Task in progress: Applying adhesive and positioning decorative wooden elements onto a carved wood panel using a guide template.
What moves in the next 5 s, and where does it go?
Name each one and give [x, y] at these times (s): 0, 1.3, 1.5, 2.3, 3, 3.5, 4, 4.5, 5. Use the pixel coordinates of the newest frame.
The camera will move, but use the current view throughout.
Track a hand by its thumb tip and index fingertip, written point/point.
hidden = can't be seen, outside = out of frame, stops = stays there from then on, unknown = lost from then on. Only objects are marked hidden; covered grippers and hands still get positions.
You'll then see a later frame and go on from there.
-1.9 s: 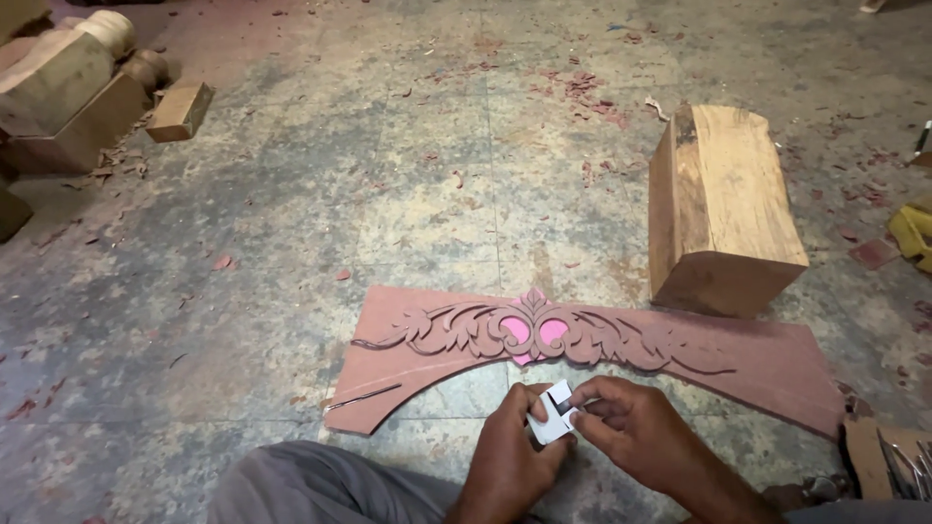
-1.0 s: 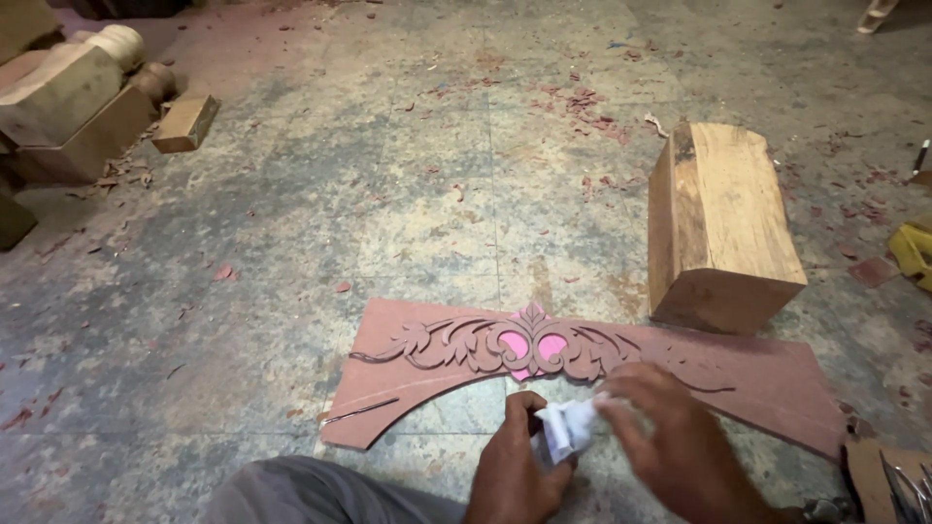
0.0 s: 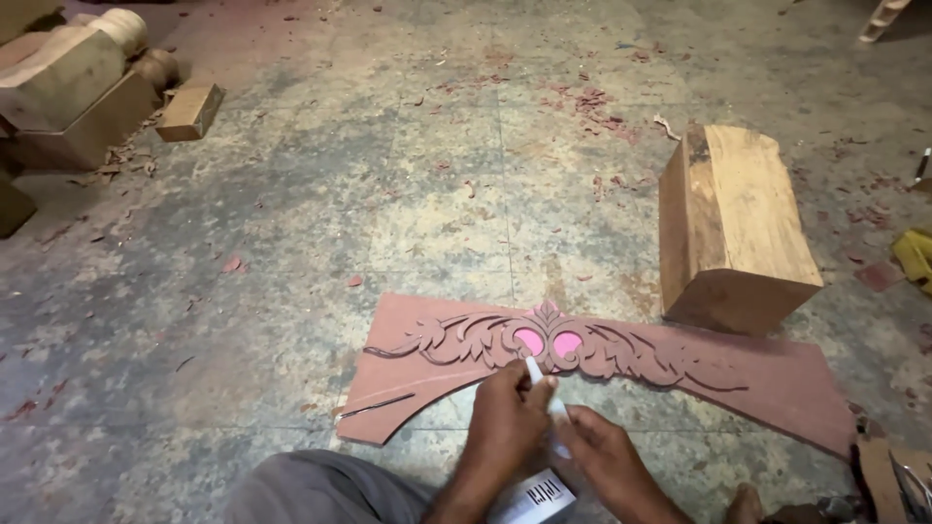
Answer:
white plastic glue bottle: [556, 418] [543, 429] [546, 425] [553, 426] [557, 422] [560, 427] [598, 369] [596, 341] [585, 328]
small translucent bottle cap: [533, 367] [529, 377] [530, 371] [531, 378] [533, 372] [500, 364] hidden hidden hidden
left hand: [552, 381]/[542, 388] [541, 387]/[544, 393] [547, 383]/[543, 381] [548, 384]/[526, 387] [542, 375]/[532, 380] [511, 351]/[497, 373] [544, 355]/[542, 337] [548, 357]/[542, 350] [516, 334]/[500, 308]
right hand: [561, 422]/[550, 416] [536, 454]/[530, 432] [532, 448]/[531, 427] [547, 441]/[550, 414] [549, 439]/[557, 415] [553, 439]/[568, 425] [587, 383]/[599, 370] [585, 352]/[598, 333] [580, 341]/[588, 325]

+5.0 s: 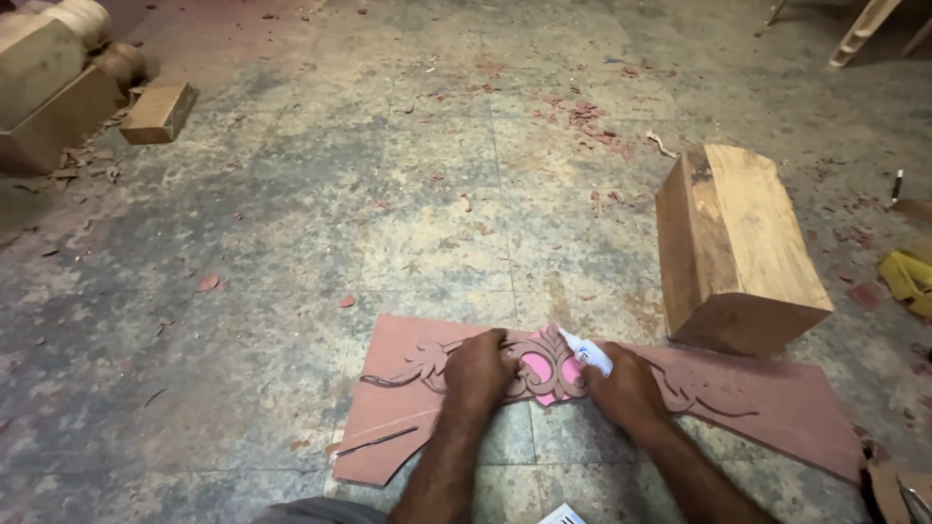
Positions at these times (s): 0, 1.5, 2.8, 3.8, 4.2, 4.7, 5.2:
white plastic glue bottle: [590, 355] [583, 351] [586, 378] [594, 420] stops
left hand: [521, 362]/[503, 335] [510, 352]/[500, 332] stops
right hand: [586, 369]/[592, 352] [580, 365]/[591, 357] [582, 392]/[600, 387] [591, 436]/[603, 426] [588, 439]/[598, 422] stops

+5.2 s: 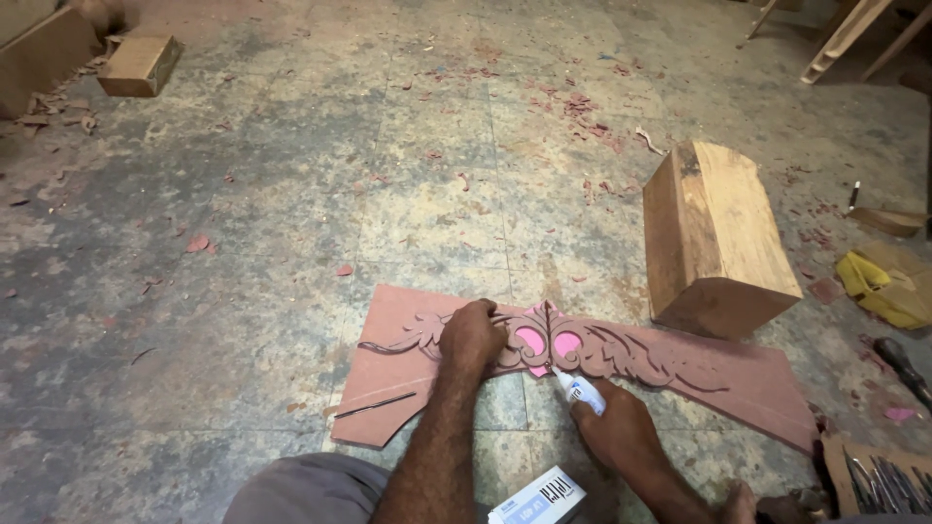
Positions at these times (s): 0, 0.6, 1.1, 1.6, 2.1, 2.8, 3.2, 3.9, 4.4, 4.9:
white plastic glue bottle: [581, 392] [580, 381] [578, 354] [573, 326] [571, 314] [573, 327] [576, 346] [577, 416] [576, 429] [583, 436]
small translucent bottle cap: hidden hidden hidden hidden hidden hidden hidden [529, 337] [562, 379] [559, 375]
left hand: [502, 328]/[492, 308] [501, 326]/[491, 306] [499, 325]/[491, 304] [498, 324]/[490, 304] [497, 323]/[490, 304] [497, 322]/[489, 304] [500, 321]/[490, 302] [523, 321]/[521, 283] [564, 359]/[551, 322] [562, 352]/[548, 326]
right hand: [578, 404]/[586, 390] [577, 394]/[587, 389] [574, 365]/[585, 363] [573, 338]/[583, 337] [570, 325]/[580, 328] [572, 338]/[584, 338] [575, 356]/[590, 345] [572, 427]/[573, 415] [567, 447]/[566, 429] [574, 453]/[573, 434]

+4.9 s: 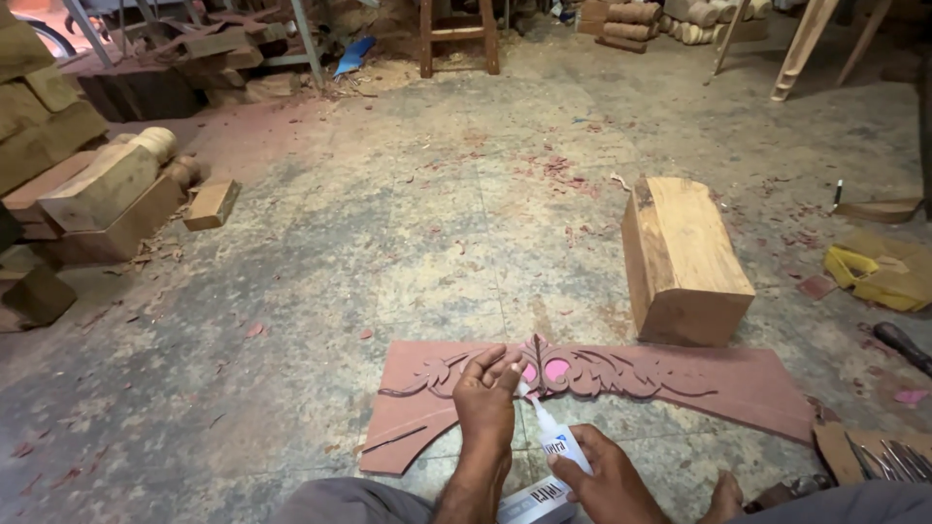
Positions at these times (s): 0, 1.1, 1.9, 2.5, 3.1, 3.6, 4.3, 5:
small white glue carton: [533, 502] [533, 502] [533, 502] [533, 502] [533, 502] [533, 502] [513, 500] [539, 519]
white plastic glue bottle: [561, 444] [573, 436] [559, 463] [558, 472] [559, 461] [571, 481] [564, 508] [561, 479]
small translucent bottle cap: [523, 389] [544, 390] [524, 408] [526, 416] [531, 405] [538, 399] [550, 447] [614, 460]
left hand: [520, 368]/[510, 349] [548, 381]/[546, 380] [518, 397]/[523, 390] [519, 402]/[525, 395] [540, 411]/[541, 409] [529, 416]/[537, 396] [525, 518]/[518, 479] [522, 493]/[530, 474]
right hand: [552, 459]/[554, 444] [562, 449]/[564, 425] [560, 449]/[543, 457] [562, 451]/[535, 468] [543, 467]/[543, 446] [579, 449]/[546, 466] [552, 499]/[554, 494] [561, 490]/[565, 465]

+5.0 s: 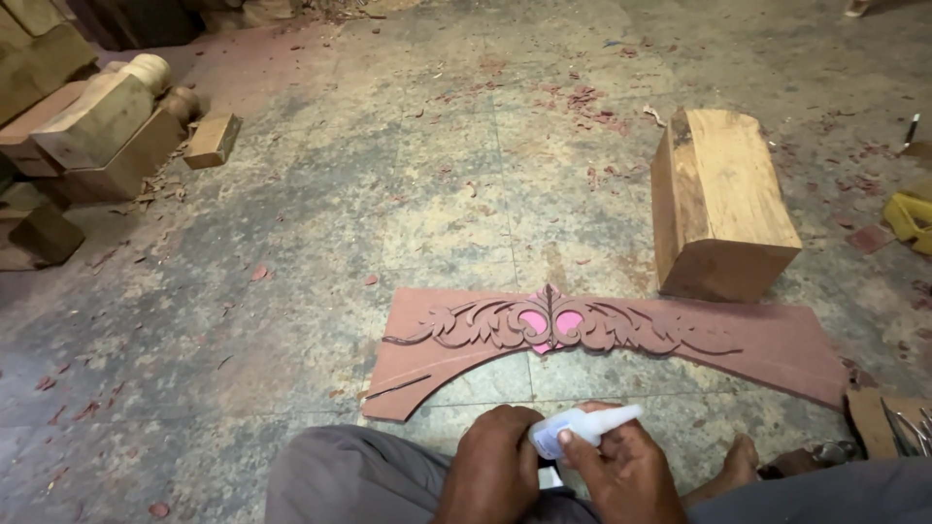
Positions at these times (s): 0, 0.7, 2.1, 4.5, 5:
small white glue carton: [546, 469] [567, 463] [568, 469] hidden hidden
carved wooden leaf scroll: [479, 322] [479, 322] [479, 322] [480, 305] [486, 291]
left hand: [529, 444]/[539, 426] [544, 448]/[556, 433] [572, 452]/[572, 443] [520, 334]/[521, 316] [529, 320]/[526, 291]
right hand: [570, 441]/[576, 416] [567, 481]/[582, 424] [584, 472]/[581, 460] unknown

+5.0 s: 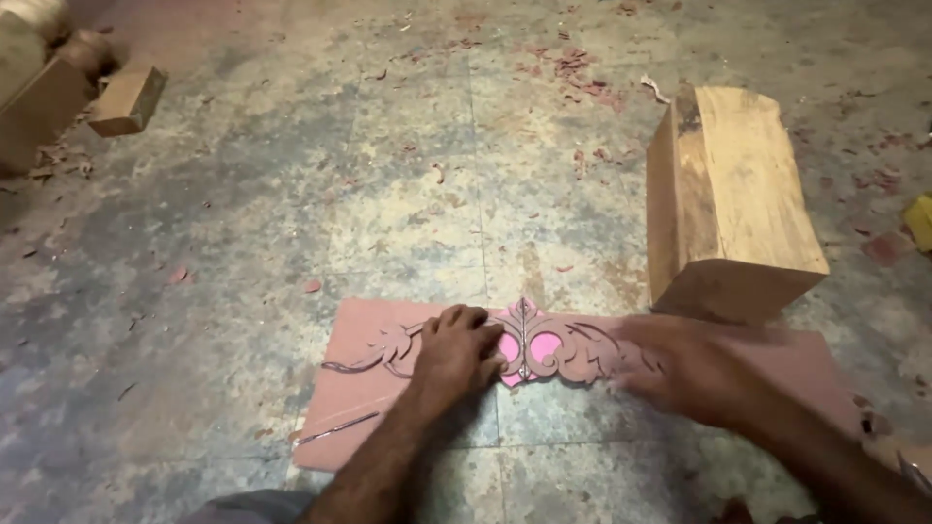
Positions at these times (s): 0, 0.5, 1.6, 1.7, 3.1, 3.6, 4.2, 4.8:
carved wooden leaf scroll: [606, 354] [616, 368] [611, 368] [613, 367] [604, 362] [606, 365] stops
left hand: [501, 366]/[499, 328] [496, 377]/[505, 336] [495, 382]/[503, 346] [495, 382]/[504, 345] [492, 380]/[501, 331] [490, 377]/[493, 323] [494, 379]/[505, 342] [493, 379]/[500, 347]
right hand: [625, 384]/[621, 331] [562, 390]/[538, 343] [550, 389]/[540, 339] stops

